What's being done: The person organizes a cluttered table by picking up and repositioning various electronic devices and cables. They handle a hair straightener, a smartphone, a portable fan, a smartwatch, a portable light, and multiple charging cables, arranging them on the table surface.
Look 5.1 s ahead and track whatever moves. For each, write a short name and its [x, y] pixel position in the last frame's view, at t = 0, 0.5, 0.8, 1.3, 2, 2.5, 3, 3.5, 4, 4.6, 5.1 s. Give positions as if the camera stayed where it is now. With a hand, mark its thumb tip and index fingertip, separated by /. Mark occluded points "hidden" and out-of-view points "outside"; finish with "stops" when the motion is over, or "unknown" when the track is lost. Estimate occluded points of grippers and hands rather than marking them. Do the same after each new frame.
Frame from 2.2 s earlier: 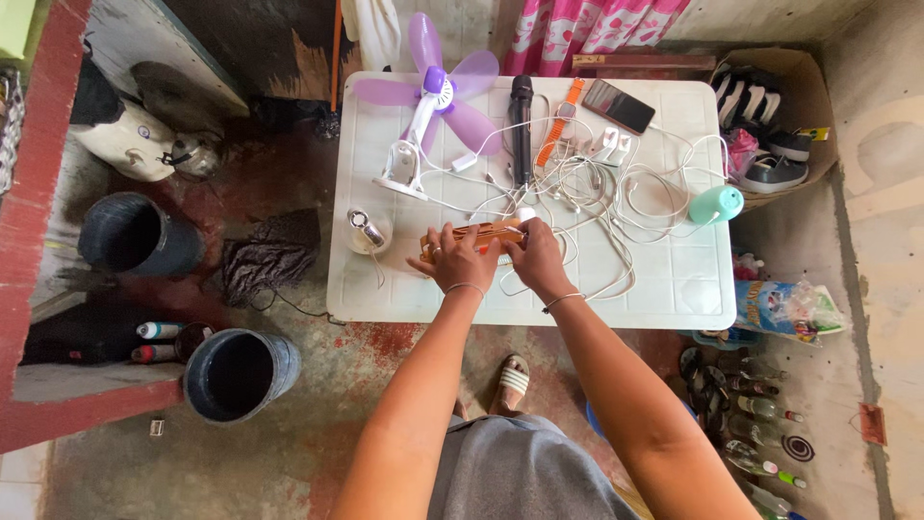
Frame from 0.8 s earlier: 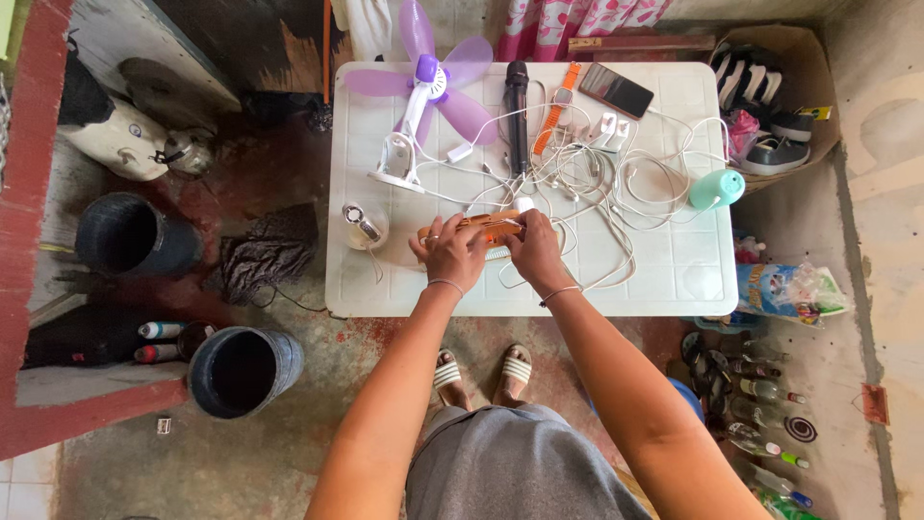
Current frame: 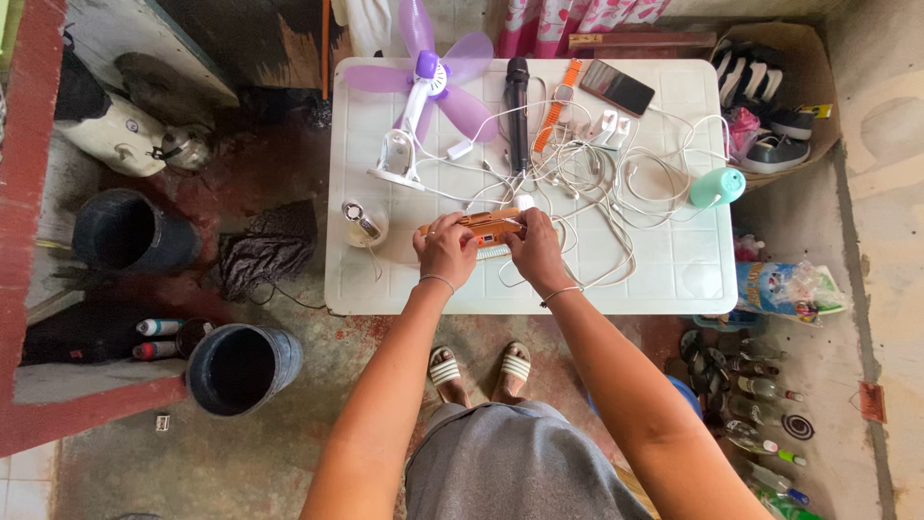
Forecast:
orange portable light: [476, 231] [474, 233] [475, 234] [474, 235] [462, 239] [459, 238] [460, 240] [459, 242] [459, 242] [463, 242] [470, 237]
left hand: [475, 243]/[471, 241] [479, 245]/[471, 247] [486, 252]/[488, 239] [475, 253]/[482, 248] [478, 264]/[486, 255] [474, 267]/[484, 255] [475, 272]/[485, 259] [475, 274]/[486, 260] [473, 276]/[485, 260] [471, 274]/[483, 261] [465, 267]/[479, 250]
right hand: [505, 235]/[520, 222] [505, 236]/[519, 223] [505, 237]/[518, 225] [504, 236]/[516, 224] [493, 232]/[495, 233] [493, 235]/[495, 237] [494, 240]/[497, 240] [488, 242]/[497, 240] [487, 241]/[498, 241] [502, 244]/[507, 241] [510, 239]/[515, 239]

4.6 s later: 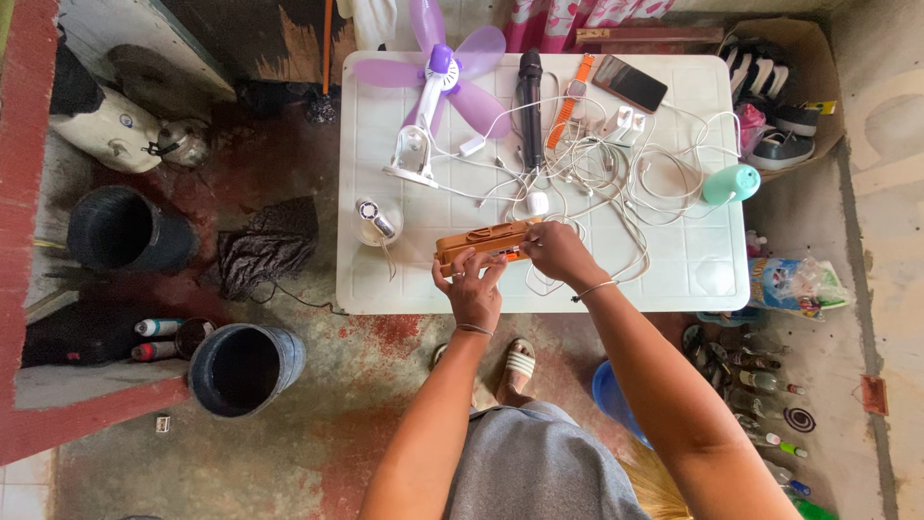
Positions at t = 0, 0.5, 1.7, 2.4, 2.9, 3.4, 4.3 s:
orange portable light: [484, 244] [491, 240] [495, 222] [483, 227] stops
left hand: [491, 277]/[505, 264] [485, 270]/[501, 253] [485, 237]/[488, 217] [477, 235]/[466, 205] [476, 242]/[478, 209] [498, 248]/[483, 218] [475, 238]/[465, 240]
right hand: [523, 247]/[527, 243] [532, 241]/[537, 241] [518, 254]/[527, 225] [510, 253]/[513, 232] [504, 257]/[510, 235] [506, 257]/[514, 234] [515, 240]/[515, 236]

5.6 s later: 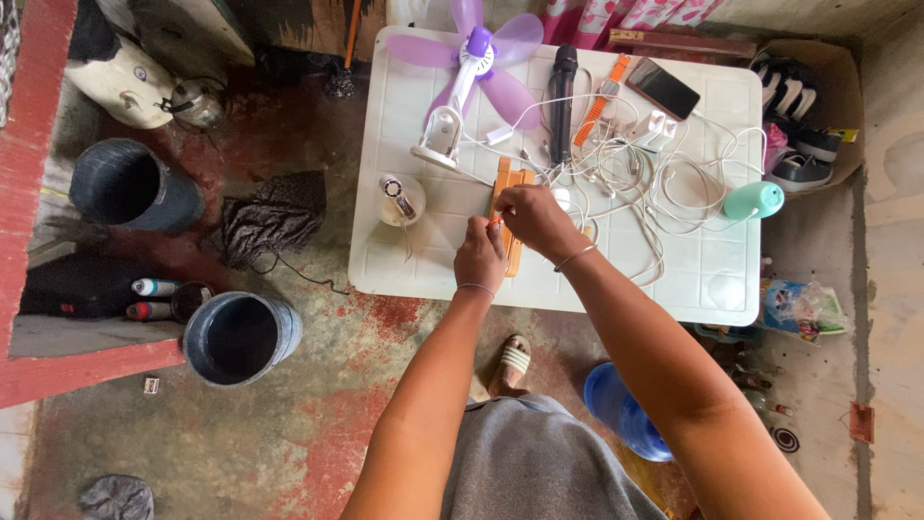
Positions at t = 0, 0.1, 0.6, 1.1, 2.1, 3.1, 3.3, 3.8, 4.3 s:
white charging cable: [537, 243] [537, 242] [535, 243] [539, 248] [528, 260] [525, 267] [530, 268] [553, 270] [553, 270]
left hand: [497, 224]/[486, 226] [497, 224]/[485, 225] [496, 225]/[485, 227] [493, 225]/[482, 226] [498, 224]/[487, 228] [512, 233]/[493, 226] [526, 244]/[491, 215] [536, 251]/[511, 211] [530, 276]/[522, 224]
right hand: [505, 210]/[500, 207] [504, 209]/[499, 209] [503, 212]/[498, 210] [511, 213]/[521, 216] [506, 214]/[522, 208] [503, 217]/[518, 212] [504, 208]/[528, 221] [548, 214]/[543, 235] [538, 224]/[542, 232]

